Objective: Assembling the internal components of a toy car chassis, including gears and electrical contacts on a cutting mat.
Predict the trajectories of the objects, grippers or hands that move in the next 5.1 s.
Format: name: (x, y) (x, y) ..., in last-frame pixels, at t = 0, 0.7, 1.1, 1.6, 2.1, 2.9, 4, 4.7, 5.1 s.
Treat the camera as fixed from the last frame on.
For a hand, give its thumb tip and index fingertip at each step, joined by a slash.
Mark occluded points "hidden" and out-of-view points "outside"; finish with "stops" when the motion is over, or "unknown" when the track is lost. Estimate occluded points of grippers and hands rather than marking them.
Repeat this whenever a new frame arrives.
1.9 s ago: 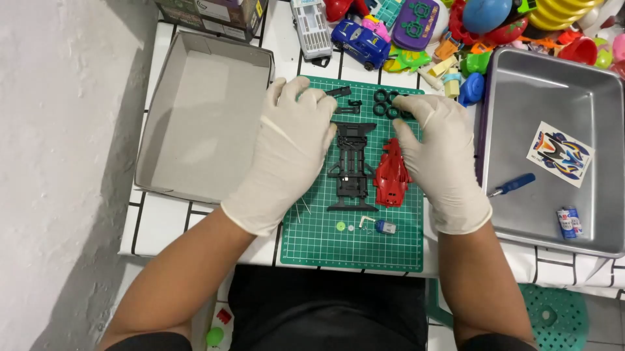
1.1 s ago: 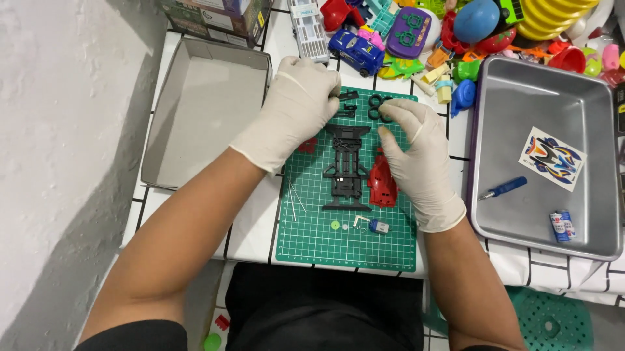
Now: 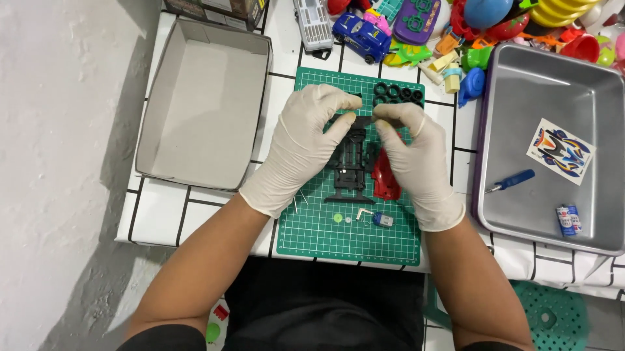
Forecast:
black plastic chassis cover: (363, 122) (370, 155) (364, 132) (358, 122) (356, 128) (367, 115) (358, 125) stops
left hand: (353, 111)/(362, 105) (345, 110)/(350, 105) (364, 128)/(368, 102) (349, 121)/(352, 103) (342, 133)/(347, 121) (337, 128)/(341, 121) (348, 132)/(353, 110) (339, 127)/(350, 112) (341, 128)/(346, 120)
right hand: (376, 121)/(375, 109) (372, 175)/(375, 142) (367, 163)/(362, 117) (361, 141)/(367, 118) (368, 133)/(365, 120) (380, 122)/(381, 108) (372, 131)/(372, 118) (368, 136)/(362, 126) (367, 136)/(361, 125)

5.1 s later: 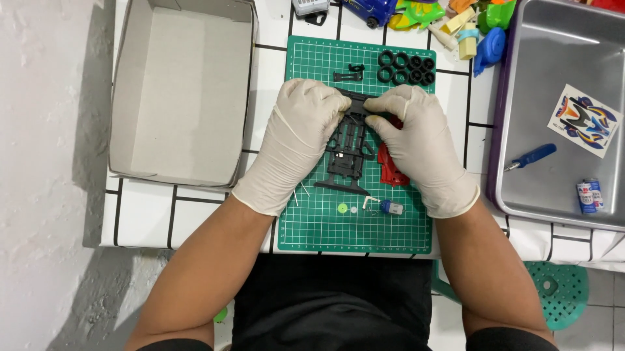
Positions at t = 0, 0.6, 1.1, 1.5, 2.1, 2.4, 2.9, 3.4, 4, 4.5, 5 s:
black toy car chassis: (349, 142) (351, 141) (351, 141) (352, 142) (352, 143) (351, 143) (359, 125) (361, 119) (366, 119) stops
black plastic chassis cover: (356, 105) (355, 105) (356, 105) (356, 104) (356, 105) (356, 103) (366, 86) (372, 82) (379, 89) (386, 92) (383, 93)
left hand: (343, 110)/(348, 100) (345, 109)/(340, 111) (348, 106)/(336, 118) (347, 101)/(329, 122) (348, 107)/(342, 92) (347, 103)/(343, 100) (353, 95)/(337, 75) (359, 90)/(334, 79) (361, 96)/(334, 88) (369, 105)/(348, 97) (367, 101)/(354, 92)
right hand: (372, 117)/(364, 105) (371, 115)/(363, 104) (371, 114)/(363, 104) (371, 115)/(362, 104) (372, 117)/(365, 104) (370, 116)/(365, 104) (383, 101)/(386, 86) (383, 95)/(423, 66) (388, 99)/(419, 67) (390, 102)/(425, 69) (394, 107)/(427, 82)

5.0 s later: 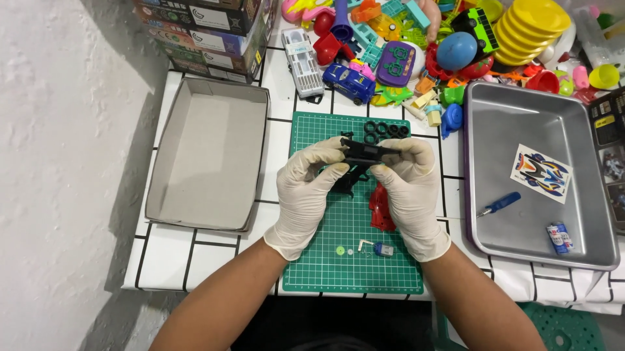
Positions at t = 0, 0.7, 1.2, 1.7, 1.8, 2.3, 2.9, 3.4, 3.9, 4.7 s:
black toy car chassis: (354, 174) (356, 175) (355, 179) (352, 177) (351, 178) (352, 180) (357, 180) (355, 187) (357, 192) (356, 197)
black plastic chassis cover: (365, 155) (365, 156) (360, 150) (359, 152) (358, 151) (357, 151) (359, 152) (358, 153) (363, 161) (352, 166)
right hand: (375, 165)/(399, 147) (371, 166)/(394, 150) (374, 162)/(382, 148) (371, 161)/(380, 149) (370, 162)/(379, 150) (367, 162)/(372, 153) (368, 163)/(373, 156) (371, 158)/(373, 152) (367, 163)/(363, 156) (356, 184)/(353, 157)

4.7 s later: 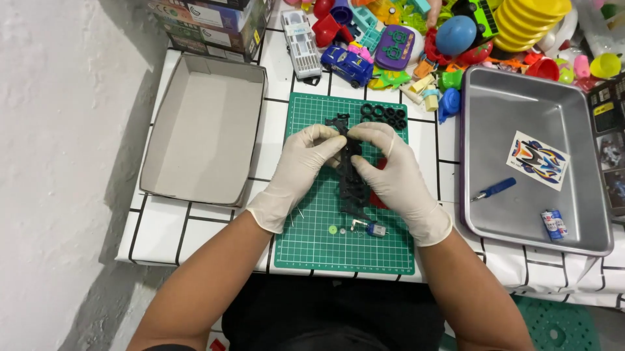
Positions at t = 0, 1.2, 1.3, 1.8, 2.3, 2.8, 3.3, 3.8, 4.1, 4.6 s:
small motor with blue cap: (376, 230) (376, 230) (376, 230) (376, 230) (376, 230) (393, 223) stops
L-shaped metal contact: (357, 223) (357, 223) (357, 223) (357, 223) (357, 223) (357, 223) (357, 223) (368, 182) (376, 154) hidden
left hand: (349, 141)/(343, 139) (302, 115)/(307, 102) (306, 117)/(311, 105) (321, 122)/(331, 122) (343, 139)/(347, 139) (342, 141)/(346, 142) (342, 138)/(346, 140) (341, 141)/(346, 143) (356, 152)/(357, 140) (353, 143)/(357, 134)
right hand: (351, 160)/(348, 131) (351, 149)/(346, 140) (351, 151)/(346, 141) (370, 141)/(362, 128) (377, 245)/(381, 221) (391, 229)/(393, 215) (360, 235)/(363, 224) (359, 224)/(360, 221) (380, 144)/(373, 147) (367, 145)/(362, 142)

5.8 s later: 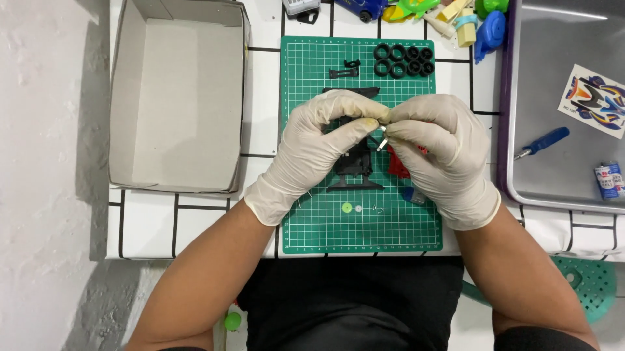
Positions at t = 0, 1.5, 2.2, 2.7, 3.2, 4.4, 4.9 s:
black toy car chassis: (353, 156) (347, 140) (347, 140) (347, 141) (350, 139) stops
L-shaped metal contact: (383, 138) (350, 153) (350, 155) (350, 156) (352, 160) stops
left hand: (376, 121)/(387, 117) (344, 122)/(351, 98) (343, 122)/(352, 98) (345, 124)/(353, 97) (343, 123)/(354, 98) (344, 122)/(354, 96) (345, 107)/(355, 88)
right hand: (389, 123)/(394, 125) (359, 156)/(361, 158) (358, 158)/(357, 157) (360, 154)/(353, 147) (366, 157)/(356, 142) (362, 155)/(355, 135) (405, 107)/(413, 96)

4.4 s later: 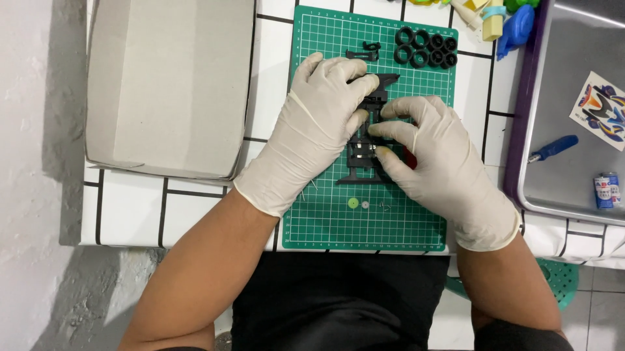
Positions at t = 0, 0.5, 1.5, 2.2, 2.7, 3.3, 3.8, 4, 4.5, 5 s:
small motor with blue cap: (419, 195) (419, 195) (419, 195) (418, 194) (412, 204) (372, 199) (369, 195) (367, 195) (363, 198) hidden
left hand: (358, 111)/(373, 84) (364, 96)/(378, 75) (374, 84)/(376, 21) (384, 104)/(394, 91) (419, 241)/(418, 203) (378, 213)/(373, 195) (372, 210)/(368, 192) (371, 210)/(367, 192) (378, 210)/(367, 196) (378, 213)/(368, 198)
right hand: (377, 150)/(372, 127) (434, 102)/(446, 92) (490, 135)/(486, 143) (423, 208)/(428, 191) (427, 216)/(421, 191) (377, 215)/(381, 203) (372, 209)/(374, 199) (372, 207)/(374, 197) (373, 211)/(370, 203) (374, 205)/(374, 198)

